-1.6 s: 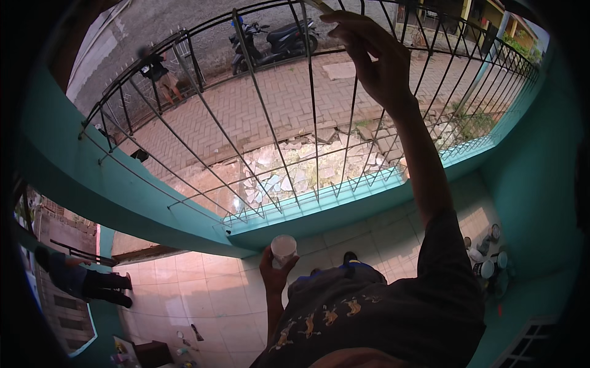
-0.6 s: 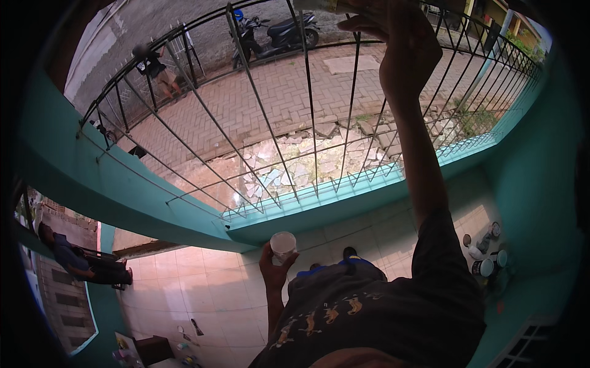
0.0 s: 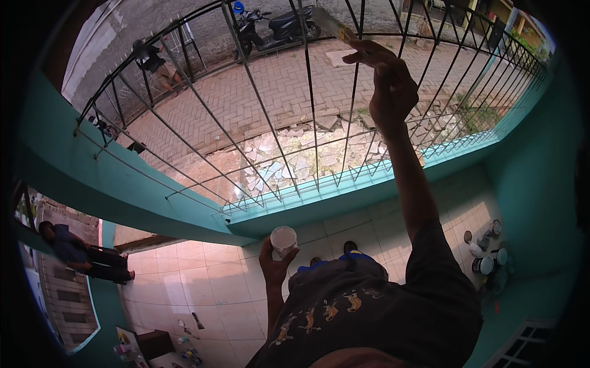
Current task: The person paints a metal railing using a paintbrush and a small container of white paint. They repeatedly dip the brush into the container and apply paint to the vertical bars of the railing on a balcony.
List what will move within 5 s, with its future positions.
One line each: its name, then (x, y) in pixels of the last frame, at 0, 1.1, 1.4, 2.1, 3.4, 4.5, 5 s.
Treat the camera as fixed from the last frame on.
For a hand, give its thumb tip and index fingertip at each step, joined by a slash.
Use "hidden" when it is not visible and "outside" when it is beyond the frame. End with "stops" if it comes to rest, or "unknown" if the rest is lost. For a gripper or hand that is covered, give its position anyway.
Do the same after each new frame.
paintbrush with red-tipped handle: (346, 35) (326, 47) (314, 65) (326, 84) (304, 97) (308, 100) (334, 88)
right hand: (372, 63)/(362, 54) (327, 90)/(332, 80) (328, 100)/(329, 92) (344, 108)/(342, 101) (300, 144)/(309, 136) (304, 147)/(310, 141) (336, 128)/(340, 122)

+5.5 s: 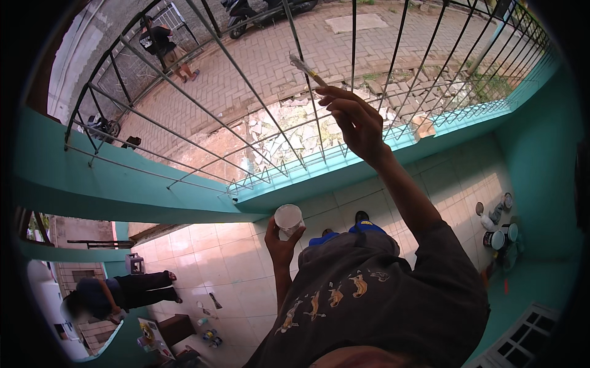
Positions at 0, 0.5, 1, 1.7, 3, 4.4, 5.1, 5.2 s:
paintbrush with red-tipped handle: (314, 77) (307, 94) (317, 63) (313, 99) (318, 100) (303, 110) (305, 91) (306, 101)
right hand: (327, 114)/(329, 107) (313, 136)/(321, 129) (323, 111)/(331, 103) (316, 141)/(325, 132) (318, 139)/(326, 135) (309, 142)/(313, 138) (303, 128)/(307, 125) (307, 136)/(311, 133)

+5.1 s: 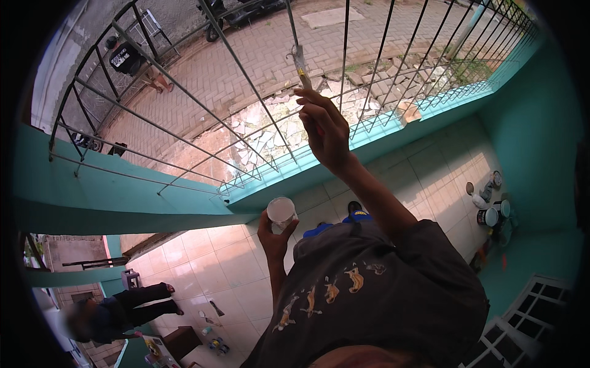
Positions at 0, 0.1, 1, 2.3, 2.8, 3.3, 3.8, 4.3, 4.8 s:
paintbrush with red-tipped handle: (302, 75) (304, 85) (301, 78) (307, 19) (324, 17) outside outside outside outside
small white paint cup: (281, 213) (281, 213) (275, 212) (272, 211) (273, 213) (275, 212) (273, 213) (270, 213) (269, 214)
left hand: (297, 221)/(276, 206) (296, 222)/(276, 207) (290, 222)/(271, 203) (287, 221)/(268, 205) (288, 222)/(270, 208) (289, 222)/(270, 207) (289, 222)/(270, 207) (285, 223)/(267, 208) (284, 222)/(265, 209)
right hand: (302, 112)/(307, 109) (307, 119)/(311, 116) (297, 115)/(302, 111) (319, 51)/(316, 47) (325, 52)/(321, 48) (349, 2)/outside outside (272, 4)/outside outside

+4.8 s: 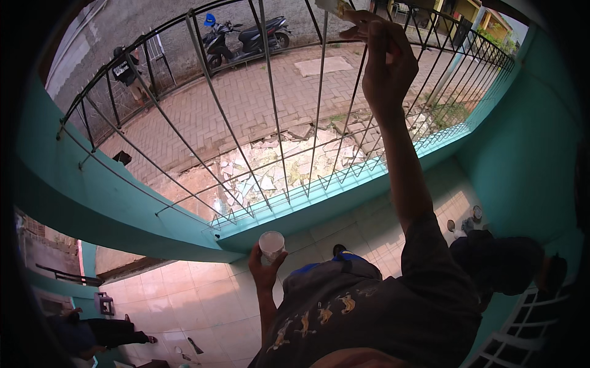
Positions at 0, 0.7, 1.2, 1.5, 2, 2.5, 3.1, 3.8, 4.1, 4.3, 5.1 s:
paintbrush with red-tipped handle: (343, 10) (358, 95) (337, 124) (326, 126) (312, 141) (353, 184) (385, 151) (363, 72) (352, 74) (353, 64) (364, 64)
small white paint cup: (271, 246) (267, 244) (270, 244) (269, 243) (273, 239) (303, 218) (337, 207) (331, 216) stops
left hand: (286, 253)/(267, 240) (283, 253)/(262, 238) (285, 253)/(265, 235) (285, 252)/(265, 237) (287, 248)/(269, 232) (315, 230)/(297, 211) (347, 218)/(331, 199) (345, 227)/(328, 211) stops
right hand: (367, 29)/(361, 23) (358, 119)/(355, 115) (344, 144)/(342, 141) (328, 153)/(329, 150) (320, 168)/(319, 165) (399, 173)/(384, 175) (425, 148)/(409, 148) (362, 116)/(373, 102) (353, 119)/(364, 106) (358, 113)/(367, 102) (359, 112)/(371, 102)

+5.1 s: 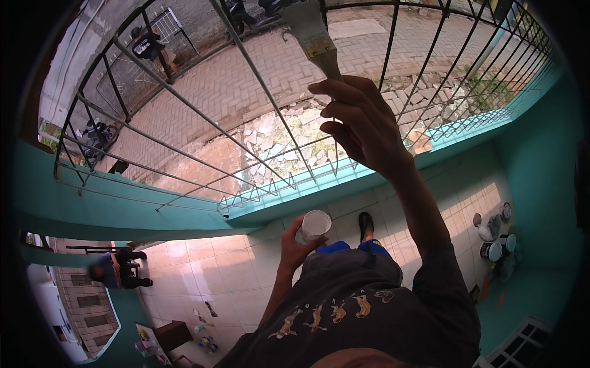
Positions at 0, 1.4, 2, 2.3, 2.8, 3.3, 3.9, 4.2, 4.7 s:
paintbrush with red-tipped handle: (323, 53) (333, 31) (326, 40) (347, 34) (306, 50) (307, 75) (292, 37) (298, 79) (297, 42)
small white paint cup: (314, 225) (305, 226) (304, 226) (306, 227) (309, 226) (306, 228) stops
left hand: (325, 240)/(312, 218) (317, 239)/(302, 219) (317, 239)/(301, 219) (318, 240)/(303, 220) (319, 241)/(306, 220) (318, 241)/(302, 220) stops
right hand: (318, 131)/(331, 118) (351, 102)/(356, 75) (351, 103)/(360, 82) (372, 82)/(372, 67) (320, 122)/(327, 108) (326, 143)/(332, 129) (309, 117)/(316, 91) (314, 151)/(320, 131) (303, 131)/(317, 105)

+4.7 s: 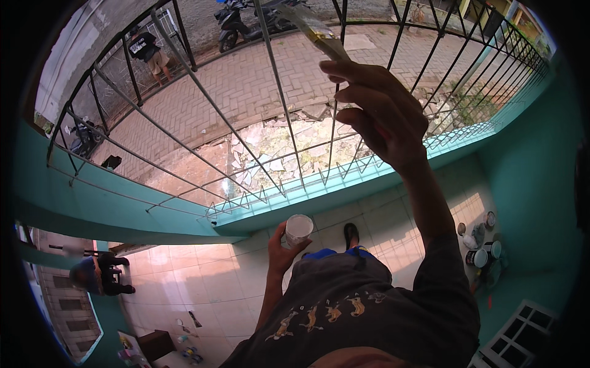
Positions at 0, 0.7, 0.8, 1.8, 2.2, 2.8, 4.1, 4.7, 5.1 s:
paintbrush with red-tipped handle: (329, 46) (366, 40) (357, 44) (359, 120) (374, 181) (392, 184) (366, 219) (364, 214) (354, 217)
small white paint cup: (298, 230) (304, 227) (304, 228) (305, 229) (312, 221) (322, 212) (337, 225) (333, 220) (324, 222)
left hand: (311, 242)/(295, 223) (315, 241)/(300, 221) (316, 241)/(300, 221) (316, 242)/(301, 222) (322, 233)/(309, 215) (333, 225)/(319, 204) (340, 237)/(335, 214) (339, 231)/(331, 208) (331, 234)/(320, 209)
right hand: (325, 123)/(341, 101) (362, 101)/(372, 86) (354, 105)/(366, 90) (365, 166)/(371, 151) (419, 185)/(403, 181) (434, 192)/(420, 187) (379, 235)/(378, 216) (399, 217)/(390, 208) (385, 214)/(379, 204)

